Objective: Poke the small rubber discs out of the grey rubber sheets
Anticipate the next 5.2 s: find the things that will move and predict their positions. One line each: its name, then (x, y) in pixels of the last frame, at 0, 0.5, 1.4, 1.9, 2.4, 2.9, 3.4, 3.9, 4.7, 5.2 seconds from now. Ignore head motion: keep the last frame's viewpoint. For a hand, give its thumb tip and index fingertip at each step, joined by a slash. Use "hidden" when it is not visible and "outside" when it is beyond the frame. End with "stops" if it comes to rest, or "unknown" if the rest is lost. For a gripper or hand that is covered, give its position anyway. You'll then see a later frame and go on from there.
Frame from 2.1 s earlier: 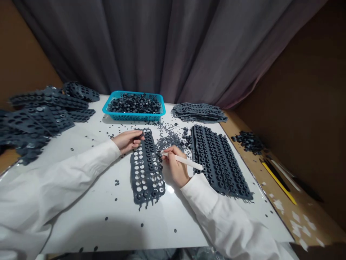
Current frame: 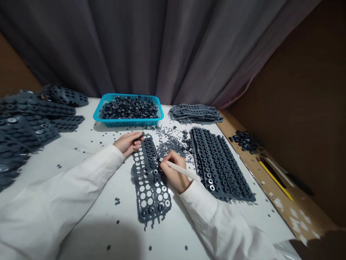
white stick tool: (181, 170) (185, 167) (184, 168) (183, 167) (171, 170) (173, 175) (177, 180) (192, 154) (188, 157) (186, 158)
first handful of dark rubber discs: hidden (142, 143) (142, 143) (140, 141) (150, 156) hidden hidden hidden hidden hidden
left hand: (144, 132)/(141, 134) (147, 139)/(148, 140) (144, 136)/(147, 141) (142, 131)/(143, 140) (161, 143)/(159, 151) (163, 152)/(159, 161) (162, 155)/(160, 162) (149, 105)/(151, 100) (134, 117)/(132, 117) (149, 133)/(148, 131)
right hand: (164, 162)/(166, 164) (167, 158)/(168, 160) (166, 156)/(167, 157) (165, 156)/(167, 158) (158, 158)/(169, 160) (164, 155)/(174, 157) (167, 157)/(177, 159) (190, 148)/(194, 148) (184, 147)/(190, 150) (174, 149)/(167, 148)

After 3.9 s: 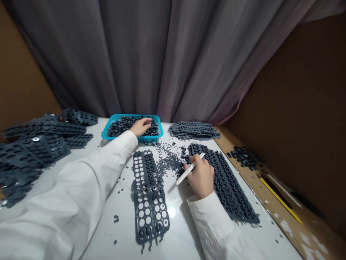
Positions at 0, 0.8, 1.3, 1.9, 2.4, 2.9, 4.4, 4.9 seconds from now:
white stick tool: (189, 170) (185, 172) (184, 173) (178, 174) (177, 177) (177, 174) (171, 157) (169, 158)
second handful of dark rubber discs: hidden hidden hidden hidden hidden (140, 157) (145, 152) (143, 151)
left hand: (150, 124)/(152, 120) (137, 135)/(135, 135) (149, 149)/(149, 147) (152, 170)/(155, 169) (153, 155)/(153, 156) (145, 155)/(144, 157) (150, 149)/(151, 150) (157, 163)/(155, 163)
right hand: (187, 163)/(191, 163) (181, 162)/(187, 166) (172, 165)/(166, 164) (166, 170)/(160, 172) (166, 171)/(160, 175) (167, 167)/(166, 167) (163, 157)/(164, 159) (161, 159)/(164, 161)

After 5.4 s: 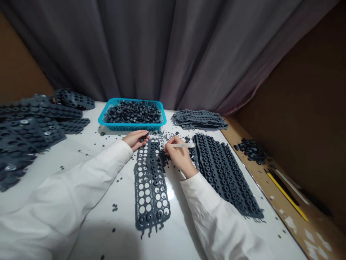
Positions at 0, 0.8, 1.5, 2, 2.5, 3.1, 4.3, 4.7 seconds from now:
white stick tool: (181, 146) (178, 147) (176, 147) (175, 148) (182, 145) (177, 148) (173, 150) (174, 149)
left hand: (148, 132)/(148, 132) (150, 132)/(153, 137) (161, 125)/(161, 113) (158, 148)/(159, 148) (152, 132)/(152, 133) (159, 142)/(159, 141) (159, 138)/(159, 140) (151, 117)/(150, 116)

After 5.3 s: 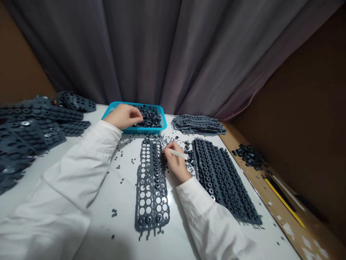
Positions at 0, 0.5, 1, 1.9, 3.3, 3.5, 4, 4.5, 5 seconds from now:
left hand: (144, 120)/(143, 121) (152, 145)/(157, 143) (154, 146)/(159, 146) (155, 145)/(157, 146) (154, 145)/(158, 145) (155, 146)/(158, 146) (155, 144)/(156, 144) (156, 144)/(156, 147) (155, 143)/(157, 143)

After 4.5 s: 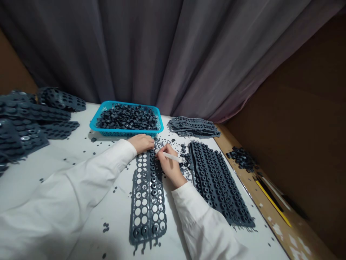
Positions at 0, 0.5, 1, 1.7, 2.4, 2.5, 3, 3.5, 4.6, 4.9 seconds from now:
white stick tool: (170, 157) (172, 157) (200, 192) (190, 201) (191, 203) (191, 203) (190, 203) (188, 202) (186, 199) (187, 199)
left hand: (152, 148)/(151, 150) (150, 147)/(153, 146) (150, 195)/(155, 189) (154, 193)/(154, 192) (153, 196)/(155, 193) (153, 195)/(153, 193) (154, 191)/(151, 194) (154, 188)/(152, 190) (148, 191)/(155, 187) (150, 188)/(155, 187)
right hand: (161, 152)/(161, 154) (162, 151)/(161, 153) (174, 179)/(179, 181) (168, 196)/(174, 200) (168, 196)/(174, 201) (168, 196)/(174, 200) (169, 197)/(174, 201) (168, 198)/(173, 202) (166, 191)/(171, 195) (166, 192)/(171, 196)

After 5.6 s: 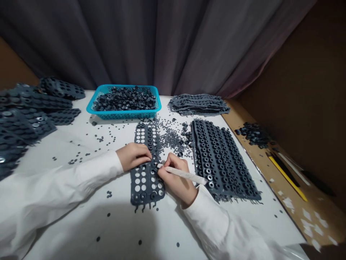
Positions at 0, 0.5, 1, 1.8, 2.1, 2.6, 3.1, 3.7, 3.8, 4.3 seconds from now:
white stick tool: (183, 174) (184, 173) (184, 186) (235, 172) (276, 136) (293, 123) (184, 162) (182, 165) stops
left hand: (150, 157)/(150, 161) (149, 154)/(148, 153) (153, 154)/(150, 162) (148, 158)/(149, 156) (149, 160)/(150, 156) (147, 155)/(148, 153) (150, 160)/(153, 157) (153, 158)/(152, 160) (153, 156)/(153, 159) (139, 131)/(139, 134)
right hand: (165, 169)/(168, 171) (164, 167)/(168, 170) (164, 160)/(166, 160) (204, 155)/(217, 156) (259, 129)/(282, 132) (276, 108)/(260, 106) (166, 158)/(162, 161) (165, 159)/(160, 164) (165, 160)/(161, 166) (165, 161)/(162, 167)

